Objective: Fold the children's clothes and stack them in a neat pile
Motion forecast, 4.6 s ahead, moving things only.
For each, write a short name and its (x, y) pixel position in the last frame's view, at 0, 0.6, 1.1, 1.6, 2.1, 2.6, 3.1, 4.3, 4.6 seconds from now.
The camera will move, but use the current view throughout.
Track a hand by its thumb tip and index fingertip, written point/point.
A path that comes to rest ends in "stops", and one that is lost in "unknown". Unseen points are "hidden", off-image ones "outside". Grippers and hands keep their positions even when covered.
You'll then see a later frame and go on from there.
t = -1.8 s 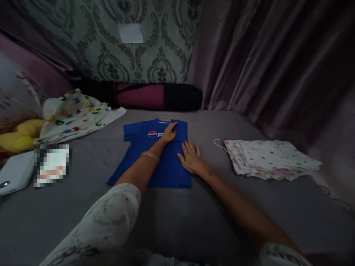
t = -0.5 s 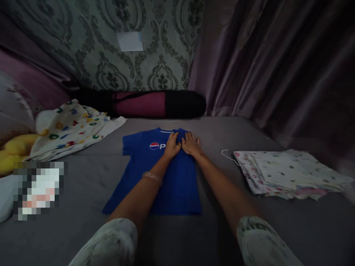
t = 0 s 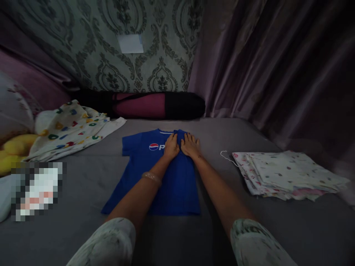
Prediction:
left hand: (176, 145)/(178, 134) (180, 147)/(186, 141) (181, 148)/(184, 148) (166, 145)/(168, 137) (148, 159)/(147, 150) stops
right hand: (183, 140)/(185, 134) (187, 139)/(185, 134) (193, 140)/(186, 134) (184, 136)/(185, 131) (174, 139)/(183, 134) (172, 137)/(179, 131) (171, 135)/(177, 131) (183, 164)/(187, 154) (177, 175)/(183, 161)

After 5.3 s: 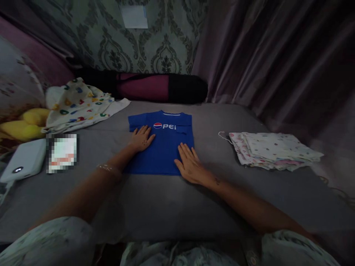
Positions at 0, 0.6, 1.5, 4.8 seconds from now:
right hand: (175, 160)/(178, 147) (176, 140)/(176, 140) (179, 122)/(183, 120) unknown

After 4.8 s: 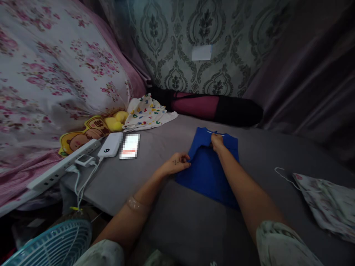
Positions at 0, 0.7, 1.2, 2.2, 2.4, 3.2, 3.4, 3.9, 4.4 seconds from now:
left hand: (190, 165)/(190, 161) (193, 167)/(195, 157) (196, 172)/(197, 160) (199, 174)/(200, 160) (199, 175)/(200, 161) (201, 176)/(201, 161) (201, 176)/(201, 161) (200, 173)/(198, 160) (191, 161)/(196, 157)

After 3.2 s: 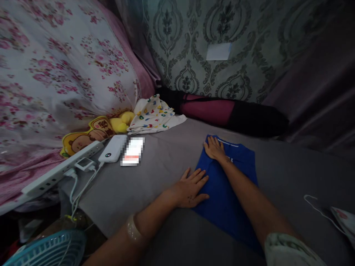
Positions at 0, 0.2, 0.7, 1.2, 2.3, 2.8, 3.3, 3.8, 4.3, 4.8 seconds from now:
blue Pepsi children's T-shirt: (226, 186) (227, 187) (226, 185) (224, 180) (225, 179) (228, 182) stops
left hand: (210, 198)/(211, 178) (211, 199)/(211, 177) (210, 195)/(208, 176) (199, 177)/(205, 171) (182, 165)/(189, 159) (182, 165)/(189, 159) (185, 167)/(192, 161) (205, 185)/(210, 177) (208, 190)/(211, 176) (209, 191)/(210, 175)
right hand: (205, 143)/(209, 138) (205, 142)/(208, 138) (204, 146)/(209, 142) (203, 149)/(209, 144) (188, 170)/(195, 160) (186, 181)/(192, 166) (198, 176)/(195, 166) (233, 146)/(231, 149) (224, 144)/(225, 142) (211, 149)/(207, 145)

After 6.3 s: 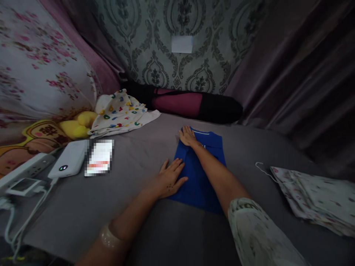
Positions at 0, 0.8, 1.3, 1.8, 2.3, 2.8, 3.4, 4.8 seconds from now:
blue Pepsi children's T-shirt: (199, 167) (200, 167) (199, 165) (199, 165) (204, 170) (203, 169) (203, 167) (201, 159)
left hand: (188, 178)/(186, 164) (187, 178)/(184, 163) (187, 180)/(182, 160) (188, 180)/(184, 163) (190, 197)/(182, 188) (183, 203)/(182, 199) (172, 192)/(180, 187) (176, 167)/(173, 160)
right hand: (180, 131)/(183, 128) (180, 141)/(185, 135) (178, 147)/(181, 139) (216, 172)/(214, 159) (218, 199)/(214, 193) (219, 214)/(214, 203) (229, 208)/(218, 187) (227, 183)/(225, 175)

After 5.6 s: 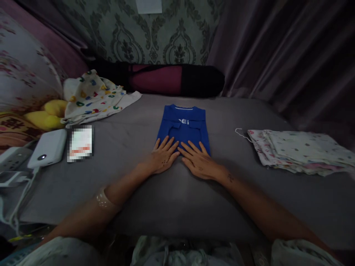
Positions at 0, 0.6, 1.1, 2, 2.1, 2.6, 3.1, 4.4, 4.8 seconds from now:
left hand: (178, 153)/(179, 142) (172, 146)/(171, 135) (171, 144)/(169, 134) (171, 145)/(168, 134) (174, 150)/(172, 136) (177, 153)/(176, 152) (162, 148)/(170, 144) (162, 130)/(162, 132) (163, 119)/(163, 120)
right hand: (182, 161)/(177, 149) (189, 151)/(186, 139) (191, 148)/(190, 137) (196, 144)/(200, 134) (195, 146)/(196, 134) (185, 156)/(182, 149) (208, 149)/(197, 142) (211, 136)/(210, 139) (206, 122)/(204, 126)

